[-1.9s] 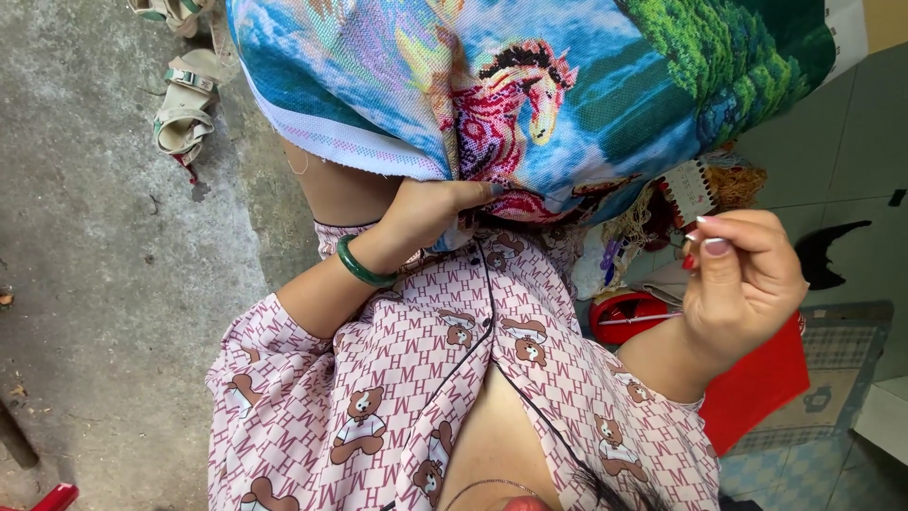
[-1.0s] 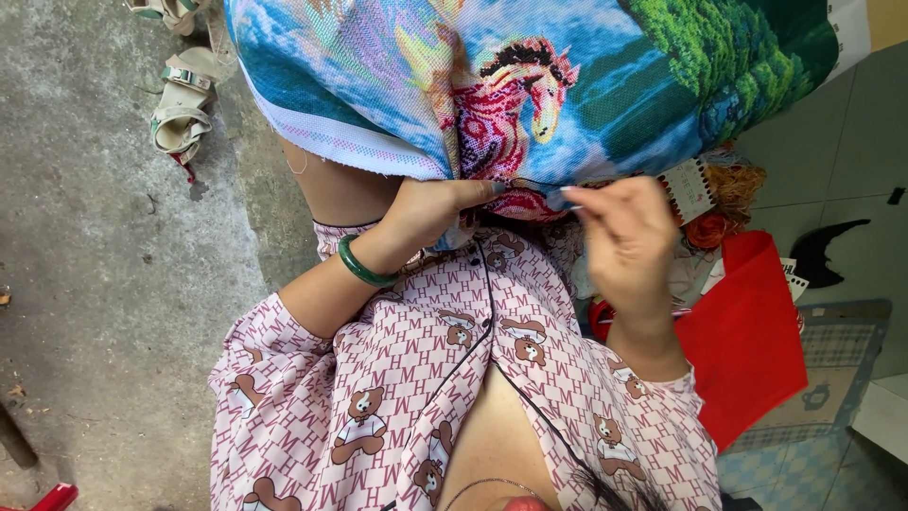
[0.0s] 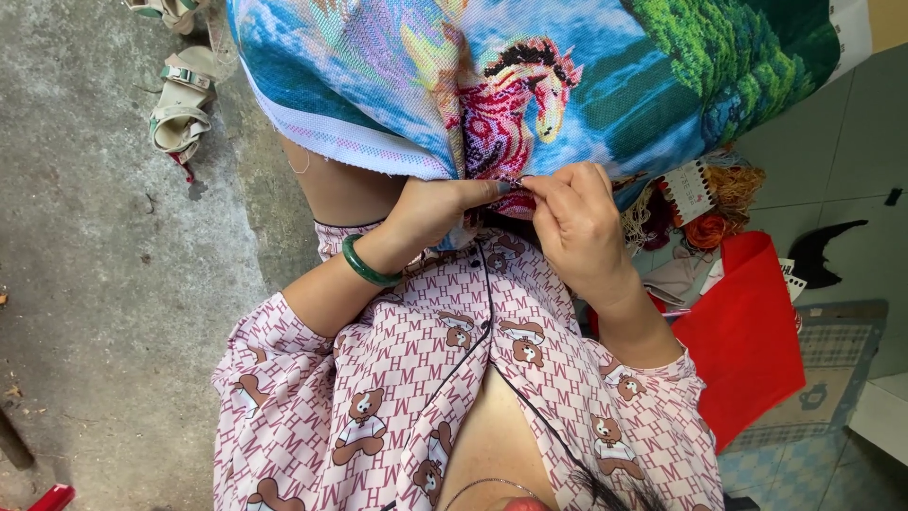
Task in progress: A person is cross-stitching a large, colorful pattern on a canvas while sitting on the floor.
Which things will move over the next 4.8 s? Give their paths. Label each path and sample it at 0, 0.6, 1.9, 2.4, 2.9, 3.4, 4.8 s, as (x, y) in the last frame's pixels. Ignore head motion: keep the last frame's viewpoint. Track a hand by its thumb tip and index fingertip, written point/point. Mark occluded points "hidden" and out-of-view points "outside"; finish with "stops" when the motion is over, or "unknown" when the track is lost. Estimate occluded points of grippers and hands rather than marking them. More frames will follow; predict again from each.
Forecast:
left hand: (510, 199)/(490, 178) (523, 183)/(494, 175) (511, 196)/(487, 174) (515, 196)/(491, 175) (508, 192)/(490, 170) (511, 172)/(492, 152) (538, 175)/(507, 153)
right hand: (546, 190)/(525, 182) (549, 166)/(523, 178) (519, 169)/(522, 180) (532, 166)/(527, 183) (523, 175)/(524, 184) (522, 179)/(521, 185) (533, 200)/(530, 196)

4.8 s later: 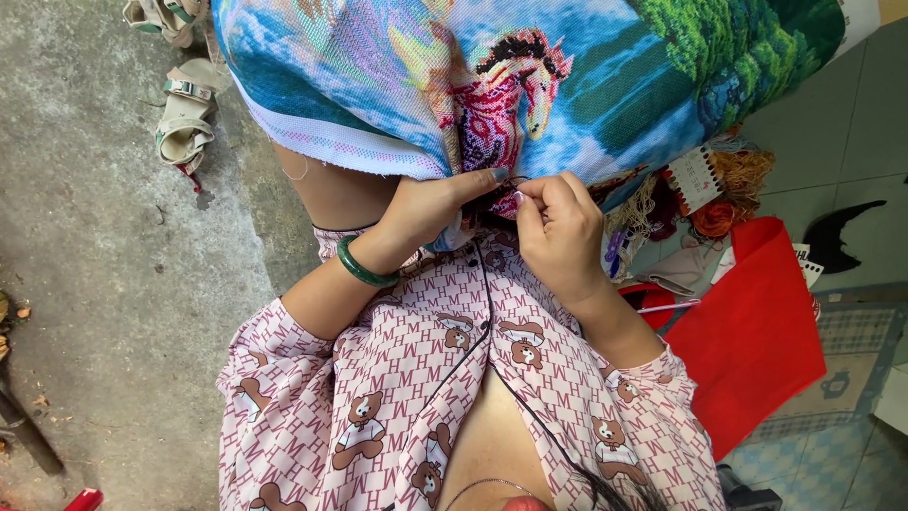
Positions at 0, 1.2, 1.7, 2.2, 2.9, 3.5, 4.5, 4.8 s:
left hand: (528, 170)/(499, 149) (529, 154)/(492, 168) (534, 155)/(493, 172) (536, 150)/(495, 165) (528, 155)/(498, 162) (522, 148)/(497, 160) (518, 164)/(495, 173) (506, 169)/(488, 155)
right hand: (528, 195)/(524, 192) (520, 184)/(521, 182) (519, 179)/(522, 180) (519, 180)/(522, 180) (522, 178)/(522, 181) (525, 175)/(522, 178) (522, 174)/(542, 166) (517, 173)/(521, 148)

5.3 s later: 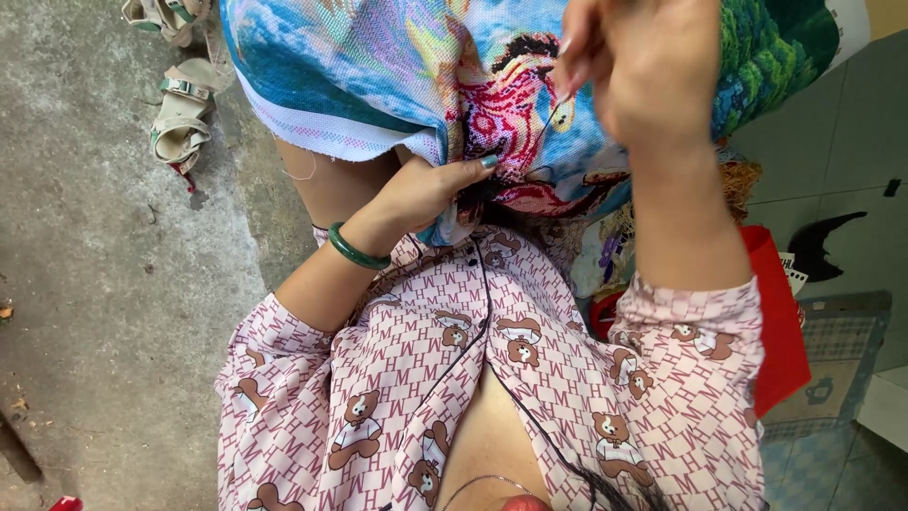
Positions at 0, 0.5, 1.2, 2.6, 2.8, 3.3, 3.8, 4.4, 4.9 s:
colorful horse cross-stitch canvas: (522, 85) (522, 84) (519, 86) (515, 90) (513, 90) (519, 89) (493, 71) (482, 72) (484, 71)
needle with dark thread: (558, 97) hidden hidden (517, 175) (516, 175) (510, 184) (483, 173) (475, 171) (475, 174)
left hand: (489, 168)/(443, 183) (487, 170)/(439, 186) (493, 168)/(485, 150) (537, 151)/(498, 153) (540, 149)/(494, 154) (526, 191)/(495, 161) (475, 180)/(470, 163) (466, 181)/(452, 175) (471, 181)/(449, 177)

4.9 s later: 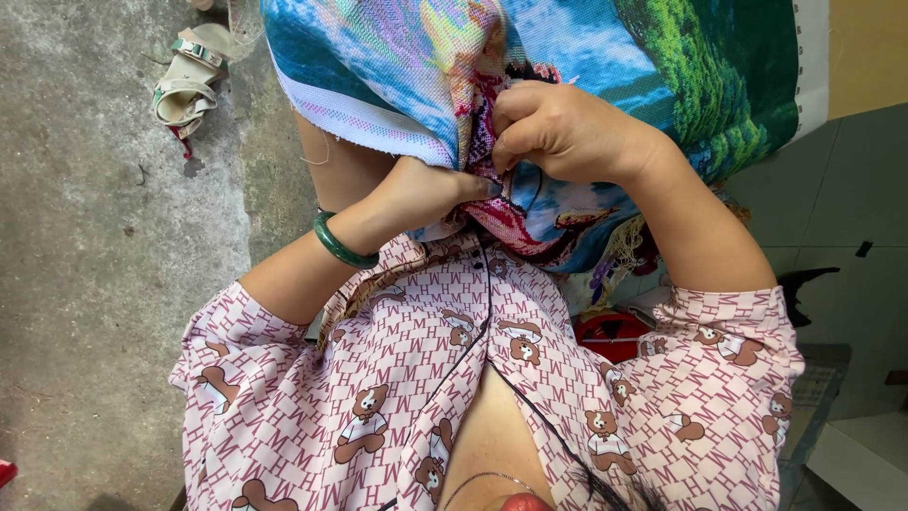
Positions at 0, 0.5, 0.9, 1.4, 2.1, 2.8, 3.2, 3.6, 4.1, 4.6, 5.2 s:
colorful horse cross-stitch canvas: (525, 77) (523, 79) (523, 78) (524, 78) (525, 97) (531, 100) (538, 104) (539, 105) (532, 106) stops
needle with dark thread: (499, 176) (499, 178) (499, 177) (500, 177) (501, 173) (587, 285) (579, 290) (579, 259) (520, 185) stops
left hand: (495, 182)/(474, 176) (491, 184)/(460, 181) (490, 187)/(447, 178) (492, 184)/(455, 179) (494, 172)/(471, 158) (496, 175)/(477, 153) (533, 193)/(500, 153) (541, 178)/(505, 146) (543, 178)/(492, 167) (538, 175)/(495, 167) (540, 173)/(502, 160)
right hand: (514, 140)/(500, 164) (505, 148)/(496, 168) (510, 145)/(495, 164) (500, 151)/(494, 166) (505, 191)/(508, 193) (602, 278)/(585, 285) (593, 282)/(576, 288) (588, 260)/(573, 261) (543, 192)/(529, 188) stops

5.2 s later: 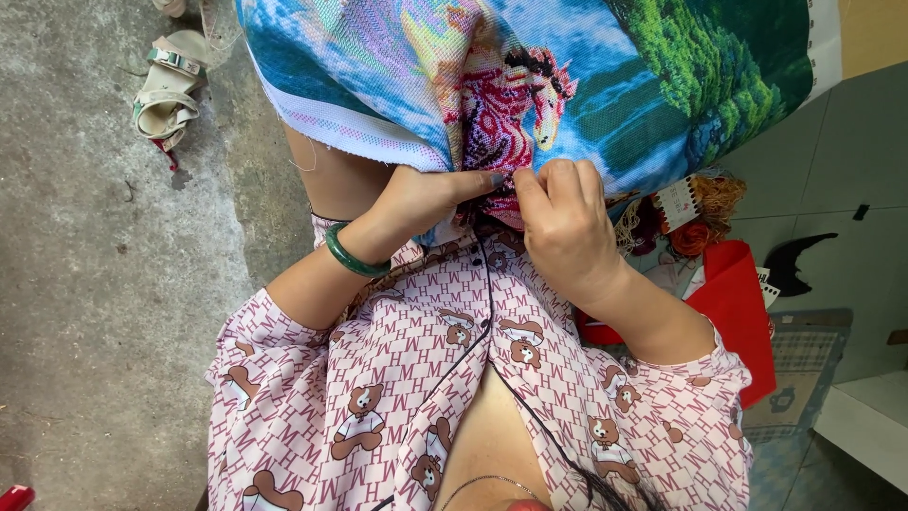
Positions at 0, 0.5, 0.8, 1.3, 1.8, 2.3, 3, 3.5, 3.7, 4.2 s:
left hand: (535, 161)/(494, 151) (517, 163)/(488, 149) (533, 160)/(496, 150) (518, 176)/(497, 146) (499, 181)/(482, 160) (502, 185)/(482, 160) (524, 171)/(486, 163) (521, 150)/(488, 134) (513, 140)/(485, 121) (526, 128)/(493, 107)
right hand: (534, 178)/(522, 176) (535, 175)/(527, 179) (538, 176)/(524, 177) (536, 169)/(528, 177) (526, 166)/(525, 172) (525, 164)/(524, 171) (525, 160)/(523, 170) (524, 183)/(525, 166) (498, 190)/(500, 195) (389, 376)/(388, 369)

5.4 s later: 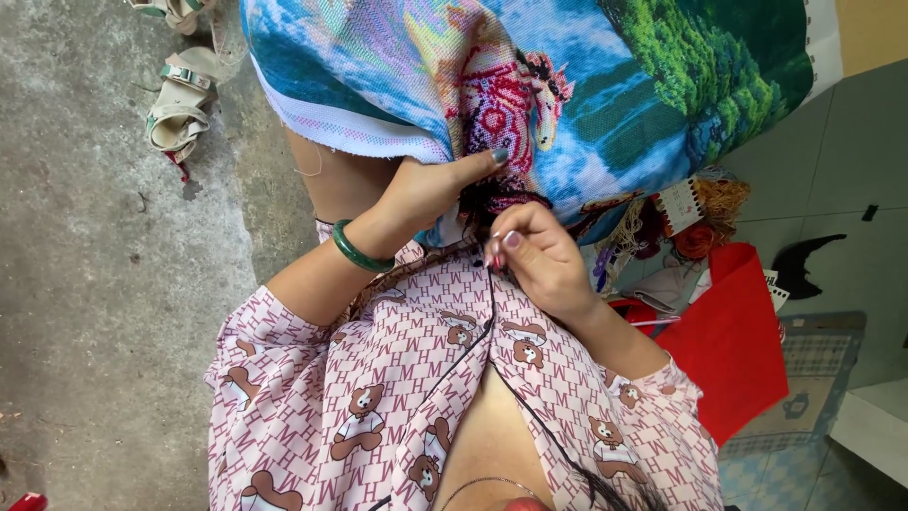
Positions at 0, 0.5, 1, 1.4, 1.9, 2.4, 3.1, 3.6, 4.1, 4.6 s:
colorful horse cross-stitch canvas: (518, 97) (524, 100) (522, 101) (524, 101) (530, 104) (533, 104) (536, 105) stops
needle with dark thread: (490, 244) (499, 209) (499, 204) (501, 202) (512, 198) (521, 198) (527, 197) (530, 198) (534, 198) (539, 199)
left hand: (517, 160)/(482, 146) (511, 192)/(484, 181) (515, 186)/(500, 175) (515, 181)/(497, 182) (513, 188)/(508, 202) (518, 185)/(512, 205) (523, 185)/(521, 210) (516, 187)/(513, 213) (521, 191)/(521, 215) (523, 194)/(522, 218)
right hand: (505, 239)/(498, 242) (503, 211)/(510, 208) (501, 206)/(510, 208) (503, 204)/(511, 206) (515, 200)/(521, 206) (525, 199)/(530, 205) (529, 198)/(533, 204) (530, 202)/(535, 208) (539, 200)/(541, 207) (541, 199)/(543, 207)

